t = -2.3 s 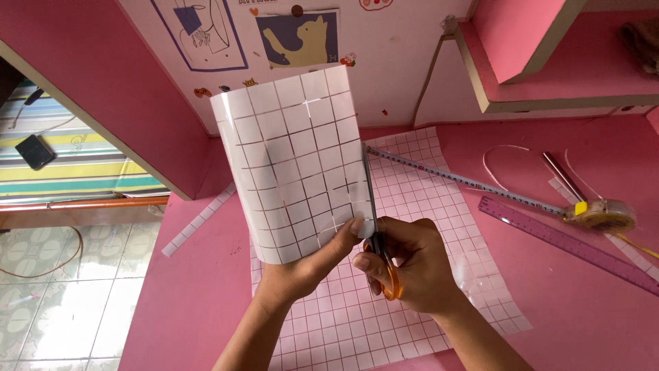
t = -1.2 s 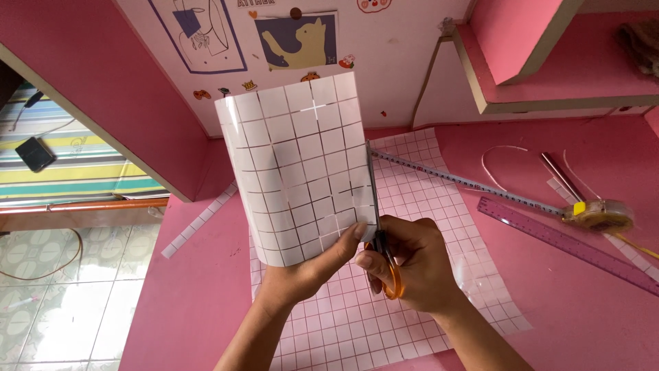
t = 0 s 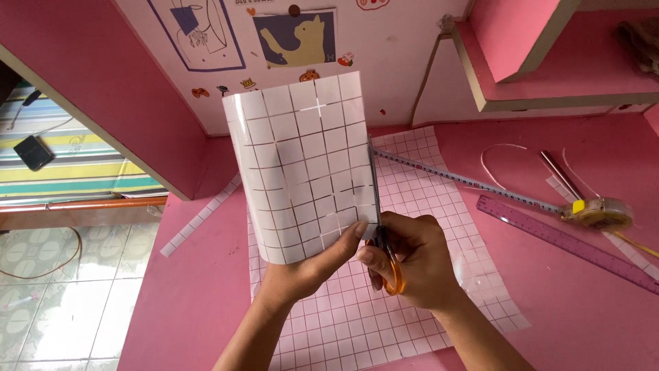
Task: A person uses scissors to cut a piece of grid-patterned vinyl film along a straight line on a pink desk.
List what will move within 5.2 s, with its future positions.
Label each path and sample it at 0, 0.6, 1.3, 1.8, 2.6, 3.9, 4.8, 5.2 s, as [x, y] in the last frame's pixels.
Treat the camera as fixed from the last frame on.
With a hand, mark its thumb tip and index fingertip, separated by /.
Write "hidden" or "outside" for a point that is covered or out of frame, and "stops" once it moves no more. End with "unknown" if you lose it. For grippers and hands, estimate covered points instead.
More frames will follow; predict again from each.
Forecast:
small white grid-patterned vinyl piece: [305, 167] [303, 166] [372, 188] [350, 258] [333, 292] [352, 279] stops
orange-handled scissors: [381, 230] [380, 229] [409, 237] [413, 255] [414, 259] [408, 271] stops
left hand: [364, 228]/[358, 222] [362, 227]/[357, 220] outside/[357, 287] [336, 234]/[321, 218] [340, 231]/[332, 227] [352, 255]/[337, 222] stops
right hand: [361, 254]/[360, 248] [359, 254]/[361, 248] [390, 258]/[391, 254] [413, 294]/[430, 289] [416, 290]/[411, 286] [408, 286]/[398, 295] [405, 301]/[395, 298] [401, 305]/[393, 296]

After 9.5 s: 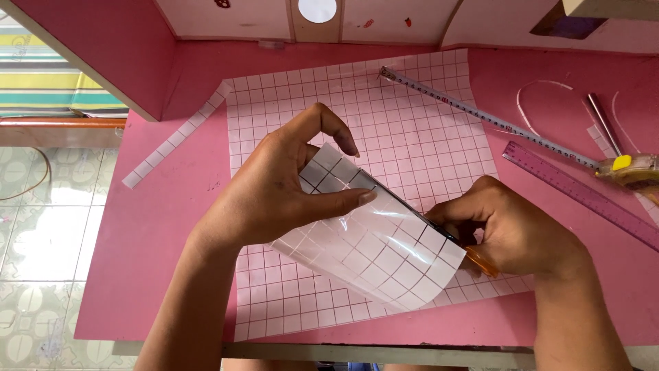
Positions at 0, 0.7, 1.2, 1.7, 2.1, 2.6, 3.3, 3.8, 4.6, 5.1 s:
small white grid-patterned vinyl piece: [368, 232] [367, 231] [368, 230] [386, 239] stops
left hand: [369, 198]/[346, 158] [369, 199]/[344, 157] [366, 194]/[348, 157] [371, 201]/[360, 158] [372, 202]/[365, 153] stops
right hand: [420, 256]/[412, 251] [420, 260]/[414, 254] [421, 260]/[421, 259] [425, 250]/[418, 256] [439, 231]/[412, 250] [436, 243]/[414, 255] [430, 243]/[416, 257] [428, 250]/[413, 255] [419, 258]/[413, 255] [416, 256]/[419, 256]

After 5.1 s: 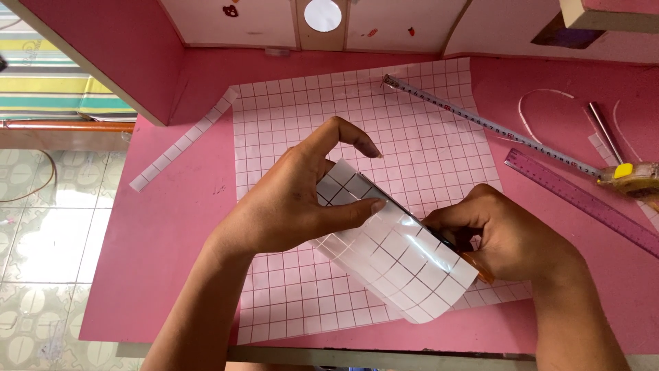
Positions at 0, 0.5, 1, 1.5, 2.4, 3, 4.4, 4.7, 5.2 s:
small white grid-patterned vinyl piece: [388, 244] [387, 244] [387, 245] [387, 245] [391, 235] [397, 246] stops
left hand: [376, 211]/[371, 161] [376, 209]/[370, 161] [375, 208]/[371, 161] [376, 209]/[371, 160] [373, 178]/[359, 194] [380, 189]/[371, 210] [381, 191]/[379, 211] stops
right hand: [419, 262]/[422, 262] [425, 256]/[422, 263] [426, 258]/[418, 261] [429, 252]/[423, 263] [460, 233]/[427, 256] [434, 230]/[415, 246] [456, 223]/[421, 255] [459, 226]/[431, 256] [460, 229]/[425, 254]

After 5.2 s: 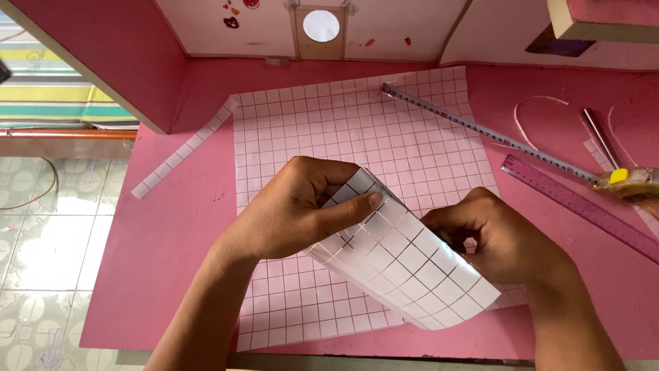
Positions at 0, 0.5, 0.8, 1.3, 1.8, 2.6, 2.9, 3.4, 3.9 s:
right hand: [457, 235]/[423, 260] [448, 231]/[420, 262] [456, 241]/[417, 261] [443, 236]/[411, 254] [451, 241]/[412, 255] [431, 243]/[432, 264] [432, 240]/[412, 256] [445, 237]/[413, 255] [449, 239]/[411, 253]

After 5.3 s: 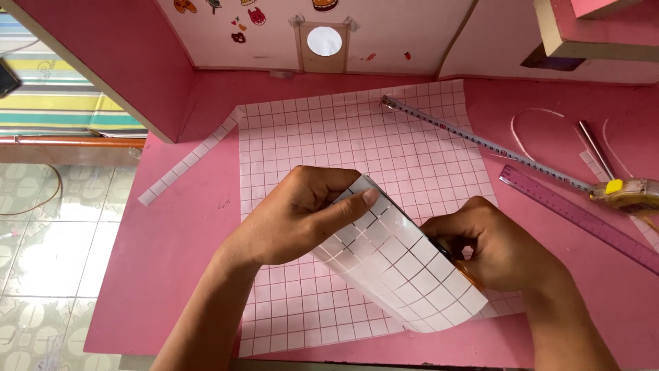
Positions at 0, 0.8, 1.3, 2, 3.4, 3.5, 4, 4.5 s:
small white grid-patterned vinyl piece: [393, 260] [404, 268] [402, 268] stops
left hand: [375, 196]/[368, 226] [381, 204]/[370, 235] [381, 206]/[365, 236] [381, 205]/[374, 236] [381, 207]/[370, 238] [382, 208]/[375, 237] [382, 207]/[377, 238] [383, 207]/[366, 240]
right hand: [430, 249]/[409, 262] [419, 243]/[406, 264] [435, 234]/[406, 265] [423, 242]/[409, 261] [443, 242]/[404, 257] [432, 244]/[408, 262] [449, 244]/[406, 259] [439, 247]/[405, 259]

